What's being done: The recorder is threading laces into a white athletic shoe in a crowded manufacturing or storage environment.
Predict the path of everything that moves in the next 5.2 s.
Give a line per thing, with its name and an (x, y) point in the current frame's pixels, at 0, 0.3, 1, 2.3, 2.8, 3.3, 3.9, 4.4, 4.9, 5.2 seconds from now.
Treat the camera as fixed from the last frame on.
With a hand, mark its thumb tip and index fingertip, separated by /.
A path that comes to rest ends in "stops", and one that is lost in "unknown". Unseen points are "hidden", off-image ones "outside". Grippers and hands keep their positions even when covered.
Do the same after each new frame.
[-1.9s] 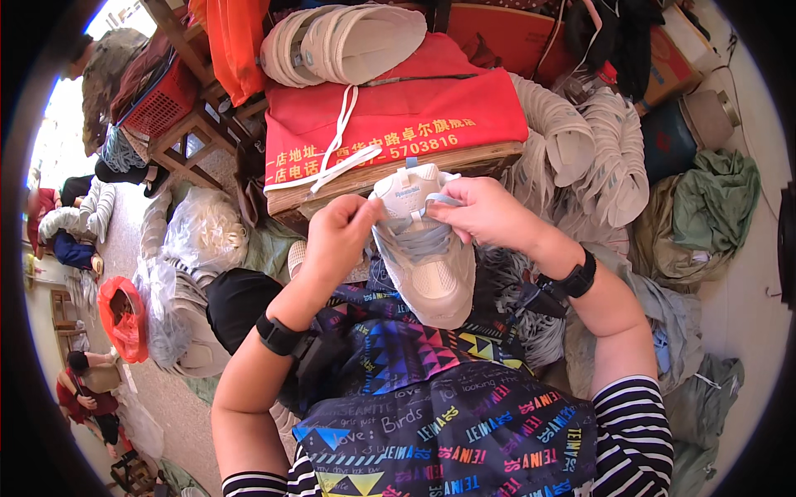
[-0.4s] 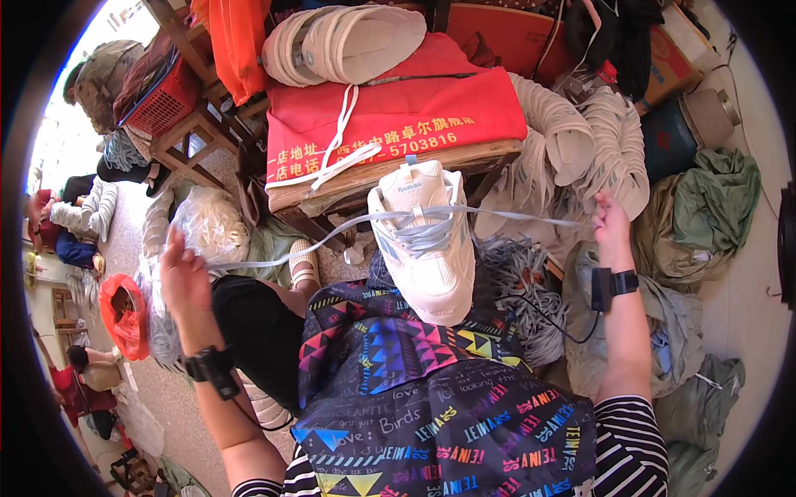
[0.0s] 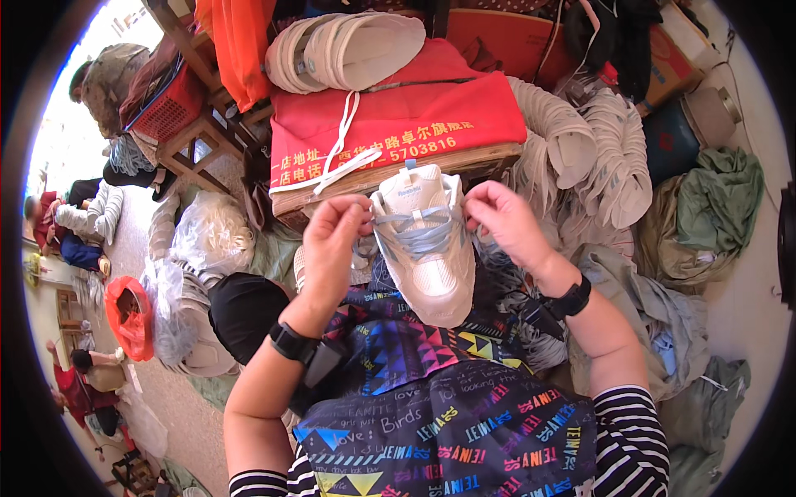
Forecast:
left hand: (352, 205)/(360, 200) (371, 225)/(377, 221) (384, 240)/(383, 236) (386, 232)/(385, 215) (389, 223)/(389, 214) (402, 226)/(403, 212) (385, 242)/(385, 240) (387, 223)/(384, 210) (389, 227)/(388, 223) (390, 200)/(392, 200)
right hand: (472, 199)/(470, 201) (462, 217)/(464, 221) (447, 216)/(451, 201) (447, 202)/(454, 189) (433, 222)/(440, 210) (443, 225)/(444, 218) (433, 215)/(446, 211) (465, 212)/(454, 192) (451, 213)/(459, 206) (450, 213)/(461, 205)

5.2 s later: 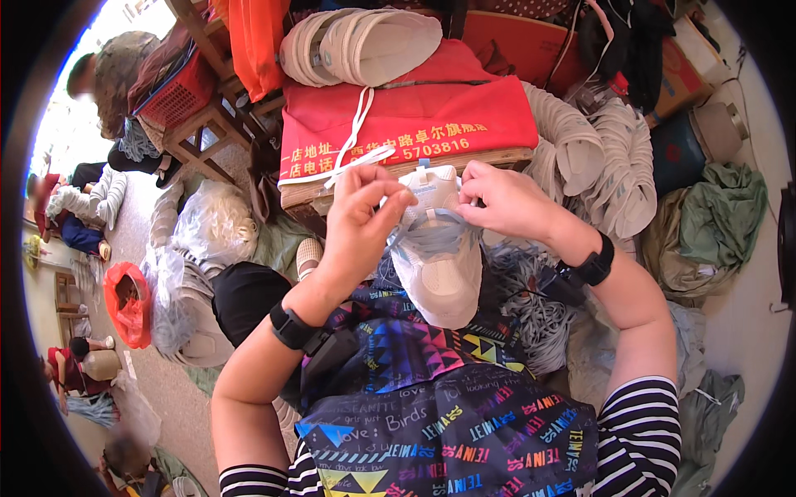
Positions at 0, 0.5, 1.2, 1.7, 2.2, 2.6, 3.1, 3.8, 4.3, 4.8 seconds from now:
gray-blue shoelace: (434, 229) (432, 229) (417, 224) (416, 223) (431, 221) stops
left hand: (404, 197)/(405, 198) (393, 186)/(403, 185) (374, 107)/(387, 97) (332, 100)/(351, 85) (204, 186)/(204, 172) (379, 223)/(379, 214) (407, 230)/(401, 227) (394, 233)/(384, 224) (400, 247)/(398, 248) (268, 190)/(277, 170)
right hand: (461, 214)/(473, 207) (458, 212)/(471, 210) (407, 148)/(388, 142) (402, 143)/(383, 160) (615, 99)/(599, 95) (472, 200)/(473, 197) (456, 228)/(456, 230) (486, 176)/(473, 192) (535, 141)/(509, 142) (625, 118)/(609, 110)

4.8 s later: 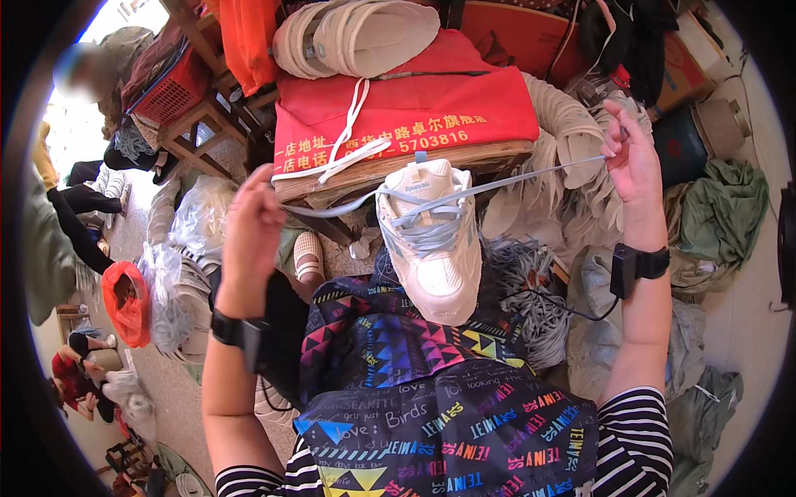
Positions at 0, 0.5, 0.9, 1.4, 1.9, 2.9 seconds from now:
left hand: (260, 189)/(269, 168) (279, 191)/(281, 174) (359, 192)/(363, 187) (396, 195)/(402, 187) (330, 228)/(340, 229) (382, 228)/(381, 237)
right hand: (625, 110)/(609, 102) (533, 147)/(521, 153) (475, 207)/(476, 220) (471, 205)/(481, 206) (476, 205)/(477, 193) (477, 201)/(465, 186)

